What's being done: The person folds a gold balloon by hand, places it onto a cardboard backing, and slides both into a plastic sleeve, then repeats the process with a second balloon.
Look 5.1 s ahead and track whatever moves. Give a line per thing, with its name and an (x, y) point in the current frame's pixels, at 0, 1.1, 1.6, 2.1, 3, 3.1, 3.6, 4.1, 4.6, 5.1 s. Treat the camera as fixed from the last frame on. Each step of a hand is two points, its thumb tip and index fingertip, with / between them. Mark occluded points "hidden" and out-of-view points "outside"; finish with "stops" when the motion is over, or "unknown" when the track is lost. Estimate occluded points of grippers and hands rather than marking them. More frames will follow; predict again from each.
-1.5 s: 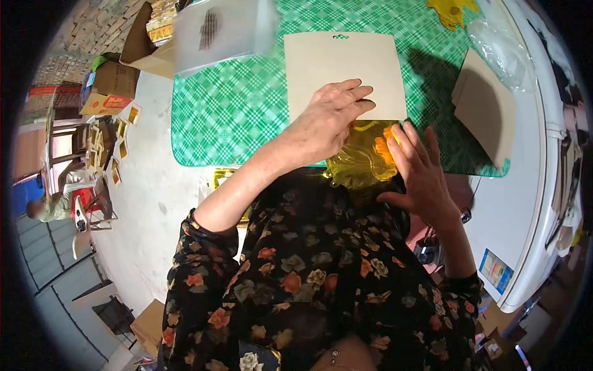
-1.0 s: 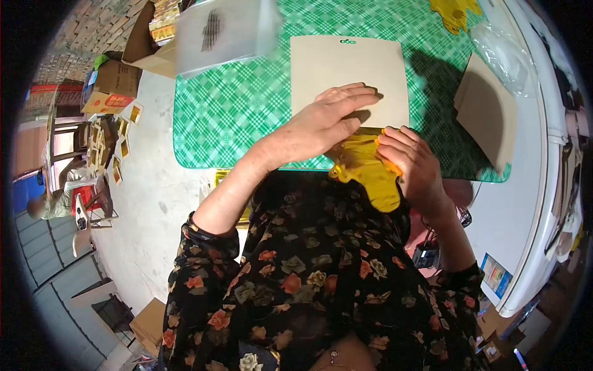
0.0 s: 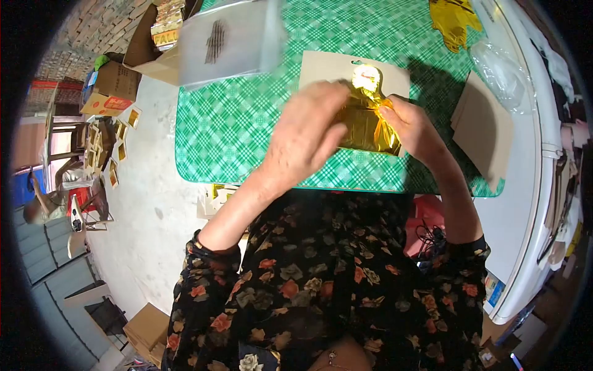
gold foil balloon: (369, 119) (361, 117) (359, 119) (367, 118) (365, 111) (364, 112) (362, 110) (354, 103) (355, 108) (354, 109)
left hand: (342, 129)/(348, 89) (334, 124)/(340, 80) (318, 134)/(311, 128) (368, 161)/(383, 116) (357, 145)/(378, 116) (358, 146)/(378, 116) (356, 149)/(379, 117) (360, 177)/(365, 127) unknown
right hand: (380, 108)/(384, 114) (378, 103)/(384, 114) (380, 106)/(387, 114) (381, 110)/(382, 112) (349, 183)/(379, 133) (351, 184)/(384, 134) (382, 137)/(390, 101) (365, 143)/(379, 98) (369, 118)/(373, 89) (371, 110)/(371, 96)

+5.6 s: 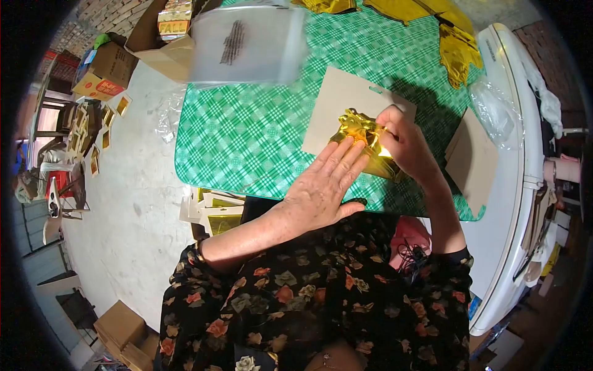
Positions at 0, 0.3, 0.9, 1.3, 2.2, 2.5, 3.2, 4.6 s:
gold foil balloon: (365, 137) (363, 138) (358, 135) (357, 131) (370, 142) (379, 148) (374, 150) (371, 143)
beige cardboard backing: (358, 122) (358, 122) (358, 122) (358, 122) (358, 122) (358, 124) (387, 82) (408, 81)
left hand: (365, 209)/(364, 154) (364, 209)/(364, 154) (365, 207)/(362, 156) (354, 195)/(364, 152) (379, 172)/(380, 124) (375, 172)/(379, 126) (370, 178)/(373, 134) (365, 142)/(369, 104)
right hand: (383, 137)/(379, 128) (379, 124)/(377, 119) (369, 155)/(376, 127) (351, 174)/(370, 132) (362, 170)/(378, 132) (400, 119)/(410, 96) (429, 58)/(430, 61) (358, 186)/(370, 142)

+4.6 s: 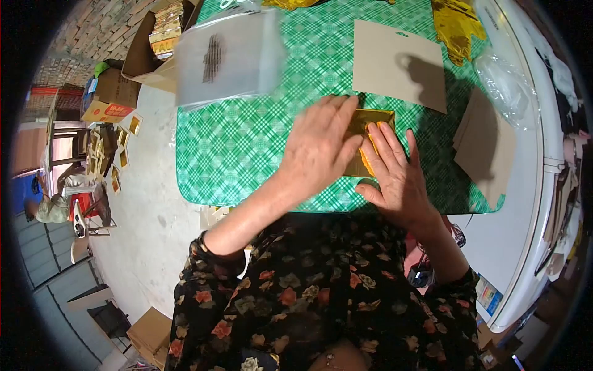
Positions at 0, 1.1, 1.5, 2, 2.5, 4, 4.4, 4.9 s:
gold foil balloon: (363, 142) (344, 151) (333, 126) (333, 98) (338, 108) (302, 56) (351, 47) (360, 56)
beige cardboard backing: (399, 65) (399, 65) (402, 65) (367, 131) (368, 138) stops
small white ribbon coil: hidden hidden hidden hidden hidden (362, 112) (408, 137) (390, 101)
left hand: (355, 142)/(354, 100) (356, 139)/(351, 123) (324, 117)/(323, 111) (304, 95)/(308, 93) (305, 113)/(313, 101) (277, 67)/(277, 67) (325, 65)/(307, 66) (328, 75)/(315, 75)
right hand: (357, 188)/(364, 140) (360, 189)/(362, 142) (383, 111)/(386, 74) (342, 195)/(346, 152) (396, 99)/(395, 84) (377, 116)/(374, 111) (416, 137)/(412, 130) (400, 101)/(398, 95)

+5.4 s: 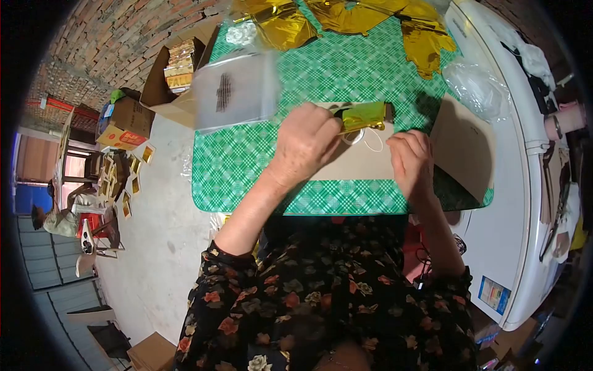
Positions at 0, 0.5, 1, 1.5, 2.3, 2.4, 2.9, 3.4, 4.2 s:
gold foil balloon: (357, 117) (355, 137) (352, 143) (359, 149) (353, 148) stops
beige cardboard backing: (347, 144) (347, 144) (347, 144) (347, 144) (347, 144) (347, 144) (339, 151) stops
left hand: (333, 135)/(338, 126) (344, 161)/(345, 152) (347, 173)/(347, 148) (364, 161)/(364, 126) (360, 163)/(359, 126) (359, 162)/(357, 127) (362, 167)/(372, 138) stops
right hand: (393, 153)/(389, 143) (384, 182)/(386, 168) (367, 179)/(365, 166) (375, 186)/(382, 170) (364, 190)/(372, 161) (363, 191)/(371, 162) (365, 189)/(374, 159) (387, 162)/(384, 143) (393, 167)/(383, 149)

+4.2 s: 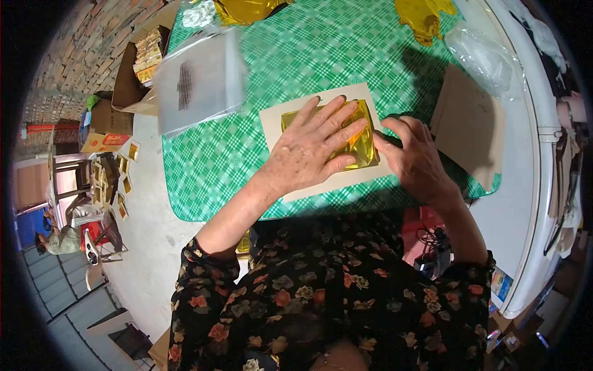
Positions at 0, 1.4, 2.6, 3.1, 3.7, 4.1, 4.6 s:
gold foil balloon: (337, 136) (339, 137) (339, 137) (335, 137) (326, 134) (323, 145) (318, 143)
beige cardboard backing: (324, 140) (324, 140) (324, 140) (324, 140) (325, 144) (317, 150) (325, 144)
left hand: (354, 161)/(365, 122) (354, 160)/(365, 121) (356, 158)/(365, 122) (356, 159)/(365, 123) (348, 153)/(359, 117) (330, 137)/(333, 90) (267, 155)/(274, 135)
right hand: (390, 155)/(377, 135) (385, 158)/(377, 138) (385, 167)/(379, 158) (350, 187)/(369, 151) (326, 141)/(336, 93) (328, 132)/(340, 88) (310, 146)/(305, 110)

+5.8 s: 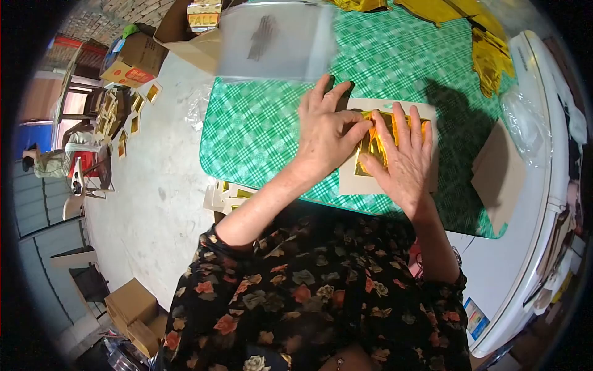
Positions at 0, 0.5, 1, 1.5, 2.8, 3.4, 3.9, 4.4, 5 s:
gold foil balloon: (387, 144) (388, 145) (387, 145) (387, 145) (397, 147) (398, 165) (390, 179) (380, 188) (395, 184)
beige cardboard backing: (388, 147) (388, 147) (388, 147) (388, 147) (388, 149) (384, 167) (374, 179) (365, 185) (391, 181)
left hand: (366, 127)/(360, 119) (361, 112)/(353, 105) (353, 106)/(354, 84) (361, 136)/(376, 111) (413, 163)/(407, 109) (398, 177)/(397, 133) (386, 187)/(385, 145) (374, 198)/(371, 156) (301, 58)/(282, 36)
right hand: (361, 155)/(376, 112) (363, 155)/(376, 112) (362, 155)/(376, 113) (361, 155)/(376, 113) (385, 155)/(397, 114) (404, 233)/(396, 224) (375, 222)/(355, 226) (384, 215)/(360, 209) (407, 208)/(381, 209)

